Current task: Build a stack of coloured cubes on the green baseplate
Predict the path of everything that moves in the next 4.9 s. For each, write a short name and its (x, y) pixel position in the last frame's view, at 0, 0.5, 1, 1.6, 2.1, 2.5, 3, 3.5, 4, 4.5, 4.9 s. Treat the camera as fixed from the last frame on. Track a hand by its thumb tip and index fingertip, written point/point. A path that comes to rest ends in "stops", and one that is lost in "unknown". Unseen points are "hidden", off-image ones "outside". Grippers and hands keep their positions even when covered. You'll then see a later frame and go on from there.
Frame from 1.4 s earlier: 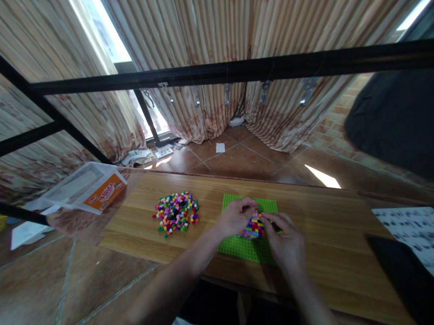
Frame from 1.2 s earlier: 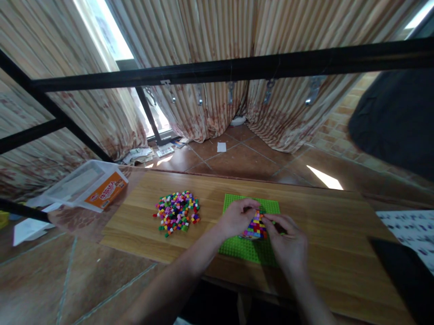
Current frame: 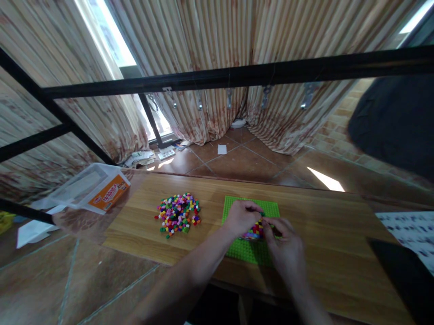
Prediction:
small red cube: hidden hidden hidden hidden (198, 222) (197, 225) (241, 236) (270, 219) (266, 215) stops
left hand: (258, 216)/(264, 213) (258, 210)/(262, 213) (261, 213)/(264, 216) (203, 236)/(209, 239) (190, 245)/(195, 248) (190, 244)/(194, 248) (191, 241)/(194, 244) (222, 223)/(226, 222) (249, 214)/(252, 209) stops
right hand: (264, 223)/(261, 222) (267, 223)/(262, 216) (267, 225)/(264, 218) (222, 241)/(223, 233) (201, 225)/(201, 222) (200, 226)/(201, 227) (245, 243)/(247, 237) (271, 222)/(267, 219) (267, 221)/(264, 214) (264, 216)/(265, 208) (265, 214)/(264, 211)

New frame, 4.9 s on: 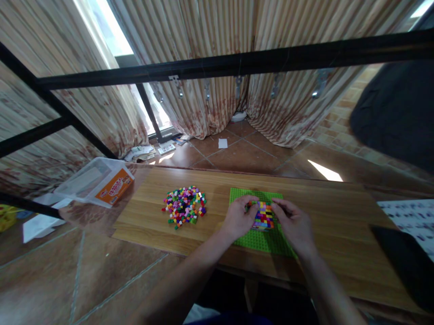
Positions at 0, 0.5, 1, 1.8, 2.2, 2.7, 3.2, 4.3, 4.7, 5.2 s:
left hand: (257, 206)/(261, 202) (255, 206)/(261, 203) (254, 206)/(255, 196) (199, 238)/(203, 237) (196, 241)/(203, 238) (197, 242)/(204, 237) (197, 237)/(202, 225) (197, 230)/(196, 213) (197, 231)/(197, 215) (197, 230)/(198, 216)
right hand: (272, 204)/(270, 201) (271, 204)/(267, 205) (275, 204)/(269, 205) (220, 235)/(217, 233) (202, 217)/(201, 210) (209, 217)/(207, 214) (200, 213)/(200, 213) (210, 213)/(202, 210) (205, 215)/(200, 212) (203, 218)/(201, 218)

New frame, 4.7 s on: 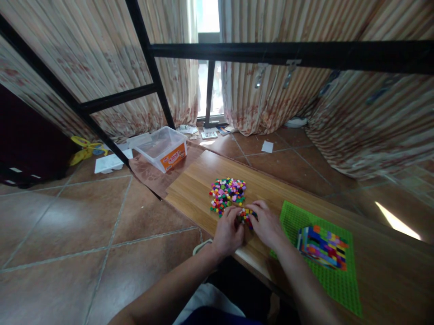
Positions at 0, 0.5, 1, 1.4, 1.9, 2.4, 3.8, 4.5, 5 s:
small yellow cube: hidden hidden (259, 219) (353, 269) (342, 243) (343, 242) (343, 240) hidden hidden
left hand: (240, 226)/(246, 211) (240, 224)/(246, 212) (240, 220)/(243, 211) (253, 223)/(257, 215) (320, 226)/(325, 219) (332, 237)/(334, 230) (334, 236)/(336, 236) (252, 225)/(255, 221) (239, 229)/(248, 221)
right hand: (251, 214)/(244, 208) (249, 216)/(245, 215) (261, 221)/(253, 216) (353, 273)/(343, 263) (348, 247)/(338, 240) (345, 245)/(340, 241) (347, 242)/(343, 239) (317, 273)/(309, 263) (253, 231)/(251, 225)

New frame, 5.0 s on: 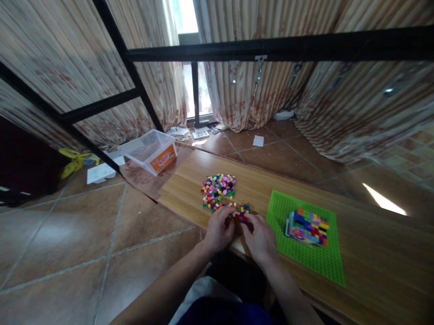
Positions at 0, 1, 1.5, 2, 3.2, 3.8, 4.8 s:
small red cube: (243, 219) (270, 233) (313, 243) (328, 229) (325, 222) (325, 222) hidden
left hand: (230, 221)/(238, 213) (267, 233)/(267, 229) (279, 239)/(281, 237) (295, 218)/(301, 209) (297, 224)/(303, 207) (285, 216)/(288, 204) (245, 218)/(246, 215)
right hand: (244, 222)/(242, 217) (275, 232)/(268, 228) (318, 247)/(310, 239) (329, 226)/(329, 224) (324, 224)/(324, 220) (341, 235)/(335, 231) (349, 266)/(347, 265)

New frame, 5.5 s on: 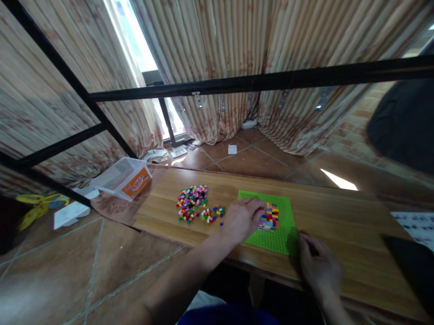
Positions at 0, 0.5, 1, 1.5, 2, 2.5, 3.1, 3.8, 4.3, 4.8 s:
left hand: (263, 211)/(266, 209) (272, 211)/(271, 213) (274, 211)/(274, 210) (266, 204)/(269, 201) (271, 207)/(272, 204) (272, 207)/(272, 204) (245, 199)/(248, 197) (219, 219)/(223, 218) (218, 215)/(220, 214) (253, 208)/(256, 208)

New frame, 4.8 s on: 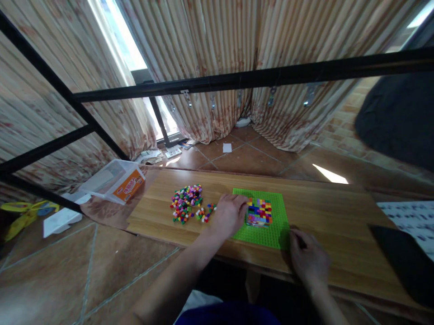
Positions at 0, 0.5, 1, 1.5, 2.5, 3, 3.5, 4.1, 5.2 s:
small yellow cube: (248, 203) (258, 203) (259, 204) hidden hidden hidden hidden hidden hidden
small coloured cube: hidden hidden hidden hidden hidden hidden hidden (219, 213) (257, 204)
left hand: (246, 205)/(249, 206) (258, 205)/(259, 205) (257, 206)/(259, 205) (260, 203)/(260, 198) (261, 203)/(262, 202) (261, 201)/(261, 199) (213, 213)/(216, 211) (217, 215)/(219, 216) (256, 206)/(260, 206)

